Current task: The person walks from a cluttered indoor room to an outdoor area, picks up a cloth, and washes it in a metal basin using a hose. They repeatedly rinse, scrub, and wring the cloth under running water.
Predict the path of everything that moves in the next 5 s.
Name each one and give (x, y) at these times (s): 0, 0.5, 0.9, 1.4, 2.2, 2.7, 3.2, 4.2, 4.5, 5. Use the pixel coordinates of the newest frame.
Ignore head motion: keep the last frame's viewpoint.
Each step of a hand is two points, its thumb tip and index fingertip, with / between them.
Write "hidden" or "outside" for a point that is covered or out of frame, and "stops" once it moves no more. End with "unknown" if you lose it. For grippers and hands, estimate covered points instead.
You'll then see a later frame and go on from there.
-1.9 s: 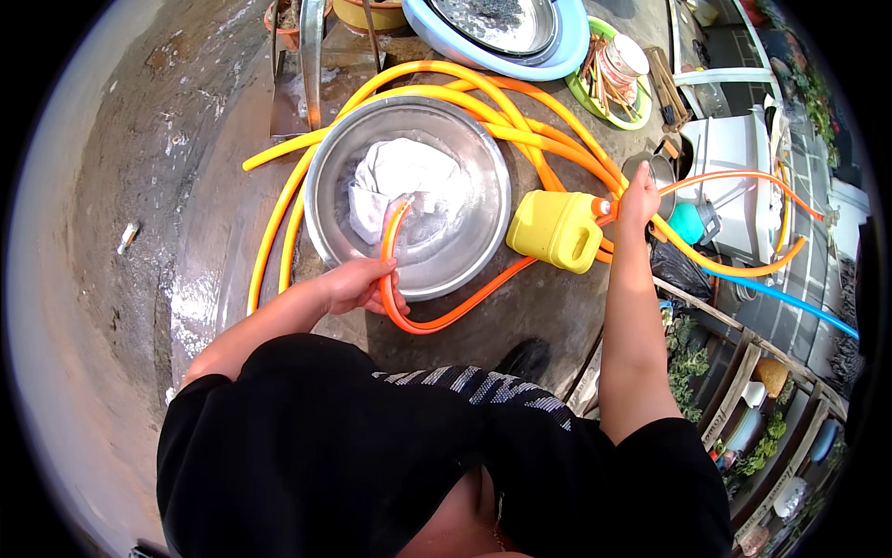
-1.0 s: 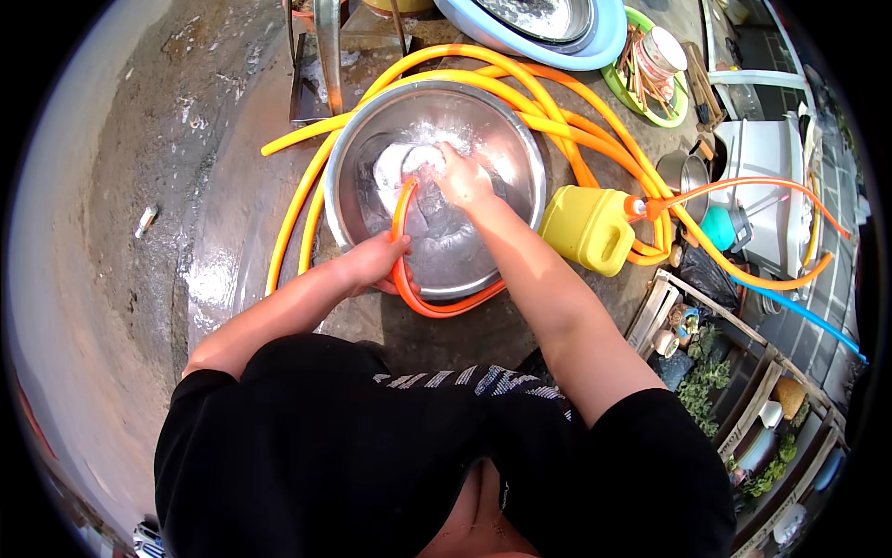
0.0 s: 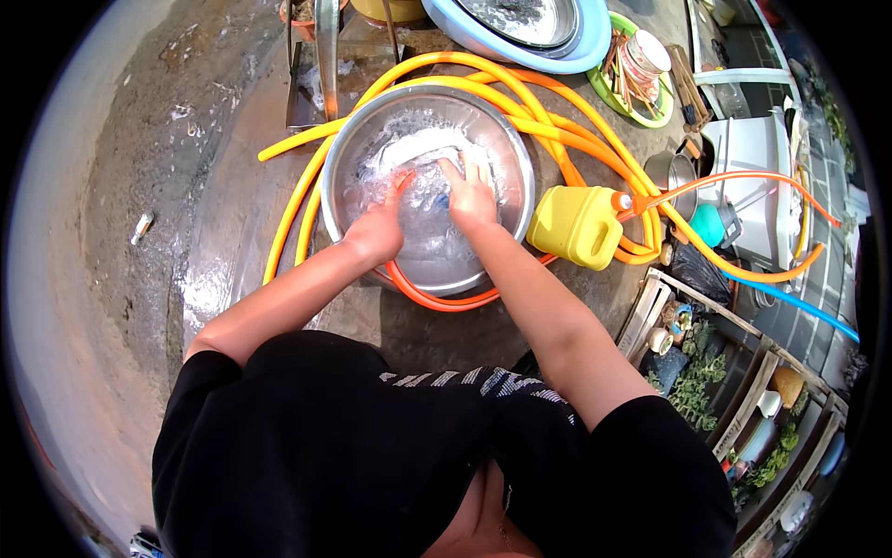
white cloth with blue pattern: (432, 165) (404, 215) (428, 197) (430, 164) (431, 172) (451, 172) (471, 185) (423, 185) (433, 189) (452, 210)
orange hose: (449, 306) (516, 279) (459, 299) (457, 301) (456, 301) (440, 310) (442, 311) (448, 303) (442, 308) (460, 305)
left hand: (386, 225)/(386, 179) (418, 179)/(423, 168) (397, 186)/(393, 173) (397, 202)/(389, 179) (396, 195)/(392, 182) (413, 233)/(419, 221) (412, 232)/(416, 220) (390, 196)/(393, 190) (403, 219)/(406, 205) (422, 208)/(429, 187)
right hand: (455, 191)/(442, 162) (377, 263)/(375, 247) (464, 164)/(479, 143) (442, 199)/(445, 164) (436, 187)/(448, 170) (425, 189)/(441, 164) (426, 195)/(436, 167) (426, 183)/(444, 155) (427, 201)/(426, 178) (450, 311)/(455, 304)

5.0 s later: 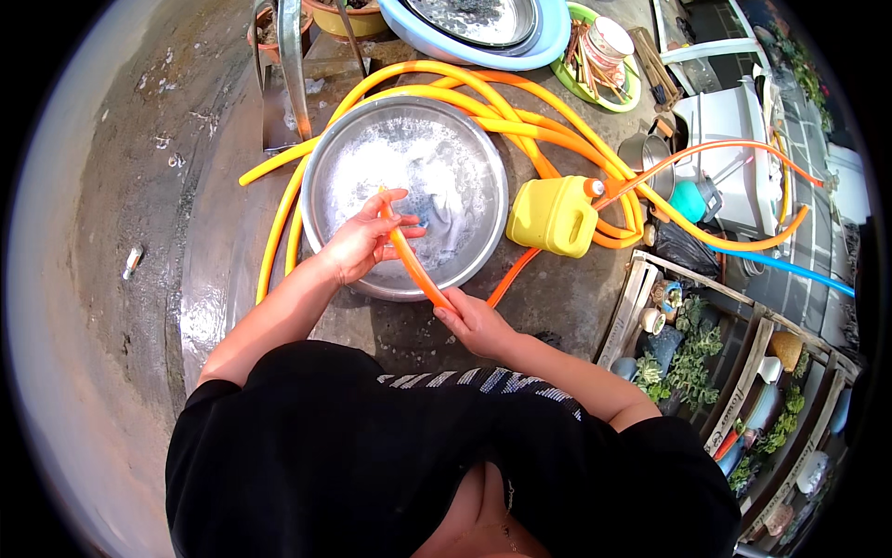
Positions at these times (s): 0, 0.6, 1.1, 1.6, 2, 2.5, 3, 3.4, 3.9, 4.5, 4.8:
white cloth with blue pattern: (429, 216) (424, 199) (417, 191) (422, 195) (391, 171) (404, 208) (401, 197) (384, 173) (385, 183) (390, 201) (387, 203)
orange hose: (446, 307) (537, 333) (533, 330) (523, 336) (519, 338) (509, 346) (508, 341) (504, 343) (491, 343) (477, 347) (476, 351)
left hand: (400, 216)/(406, 196) (418, 228)/(435, 201) (421, 190)/(408, 144) (422, 180)/(409, 182) (406, 210)/(415, 180) (406, 170)/(426, 186) (403, 183)/(405, 187) (395, 187)/(365, 173) (392, 211)/(406, 165) (380, 175)/(396, 186) (382, 174)/(397, 185)
right hand: (437, 314)/(441, 307) (532, 344)/(531, 340) (526, 340)/(523, 335) (515, 344)/(514, 340) (511, 343)/(510, 338) (500, 352)/(499, 345) (500, 349)/(499, 342) (495, 350)/(494, 342) (484, 349)/(485, 341) (472, 356)/(471, 346) (471, 358)/(471, 348)

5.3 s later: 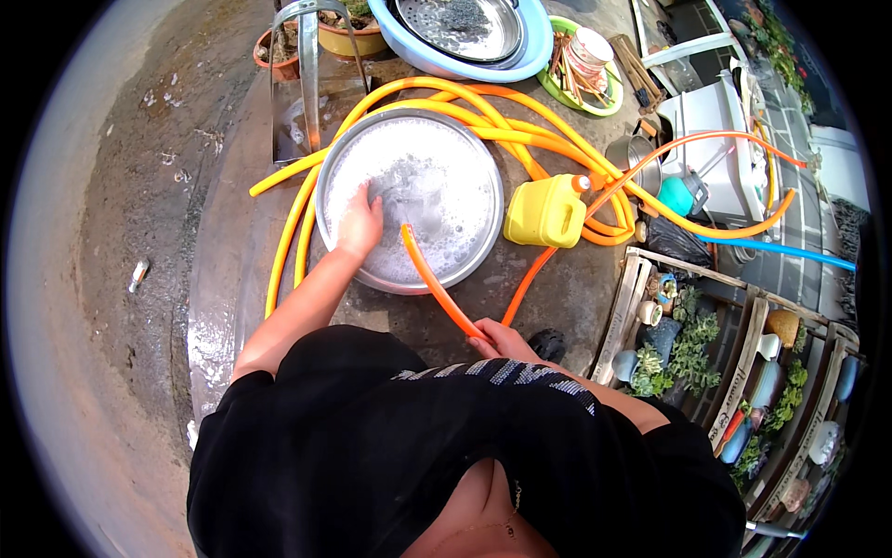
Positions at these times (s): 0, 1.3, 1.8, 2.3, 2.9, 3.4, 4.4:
white cloth with blue pattern: (376, 198) (396, 209) (356, 191) (336, 248) (365, 181) (352, 176) (345, 223)
orange hose: (479, 336) (472, 340) (485, 318) (497, 286) (512, 260) (504, 201) (505, 249)
round metal basin: (410, 199) (410, 199) (410, 199) (408, 202) (407, 173) (407, 169) (428, 203)
left hand: (377, 199)/(367, 182) (407, 198)/(415, 207) (370, 198)/(349, 171) (335, 229)/(336, 227) (378, 158)/(373, 156) (366, 156)/(365, 149) (348, 195)/(345, 200)
right hand: (473, 341)/(474, 337) (461, 347)/(466, 342) (468, 312)/(475, 312) (479, 276)/(492, 257) (505, 259)/(489, 250) (500, 193)/(479, 191) (510, 250)/(490, 259)

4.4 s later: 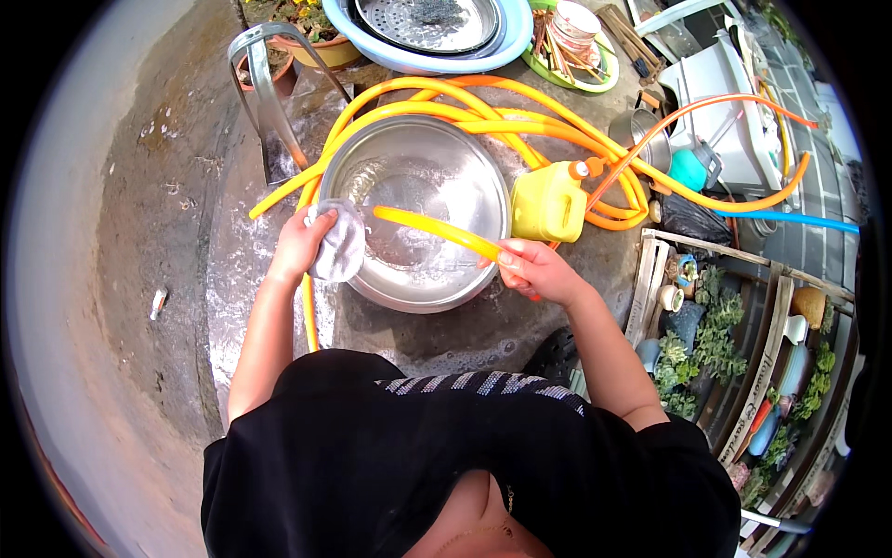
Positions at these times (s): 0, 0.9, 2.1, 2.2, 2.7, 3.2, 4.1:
white cloth with blue pattern: (337, 241) (390, 203) (403, 192) (406, 197) stops
orange hose: (498, 254) (429, 321) (432, 334) (432, 333) (435, 334) (436, 332) (421, 334)
left hand: (333, 214)/(332, 219) (386, 248)/(376, 254) (401, 250)/(402, 257) (403, 250)/(403, 256) (403, 252)/(403, 258) (399, 250)/(401, 255) (373, 264)/(372, 267)
right hand: (502, 255)/(483, 266) (412, 304)/(414, 298) (415, 213)/(419, 180) (421, 224)/(409, 188) (611, 119)/(615, 124) (600, 123)/(600, 154) (596, 127)/(590, 155)

